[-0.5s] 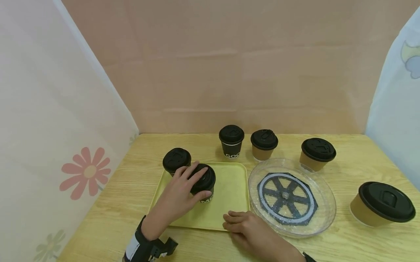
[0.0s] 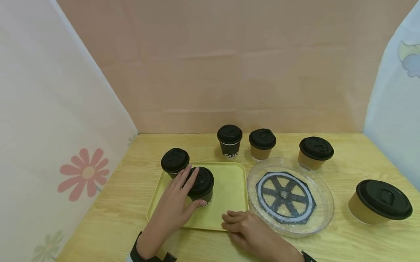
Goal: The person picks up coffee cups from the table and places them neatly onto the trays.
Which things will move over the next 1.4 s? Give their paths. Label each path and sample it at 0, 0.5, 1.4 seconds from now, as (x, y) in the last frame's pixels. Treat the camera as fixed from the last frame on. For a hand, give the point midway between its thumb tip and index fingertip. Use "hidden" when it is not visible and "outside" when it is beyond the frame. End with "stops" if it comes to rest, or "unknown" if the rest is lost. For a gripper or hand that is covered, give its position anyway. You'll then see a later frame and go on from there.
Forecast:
left hand: (203, 188) (183, 213) unknown
right hand: (227, 234) (227, 234) (221, 133)

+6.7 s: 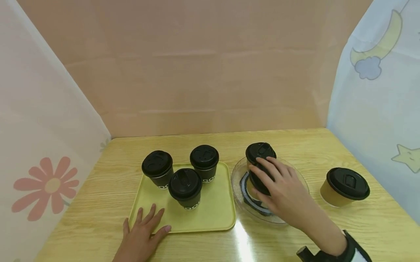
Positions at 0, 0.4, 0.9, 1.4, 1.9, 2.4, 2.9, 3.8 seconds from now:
brown coffee cup with black lid: (262, 181) (249, 182) (262, 177) stops
brown coffee cup with black lid: (345, 187) (345, 187) (345, 187) (342, 185) (342, 184) (343, 183) (316, 181) (284, 192)
left hand: (170, 221) (170, 221) (170, 222) (179, 225) (260, 233) (264, 223) (252, 216) (244, 202)
right hand: (256, 178) (239, 184) (294, 171) (346, 171) (347, 170) (342, 172) (317, 178) (280, 195)

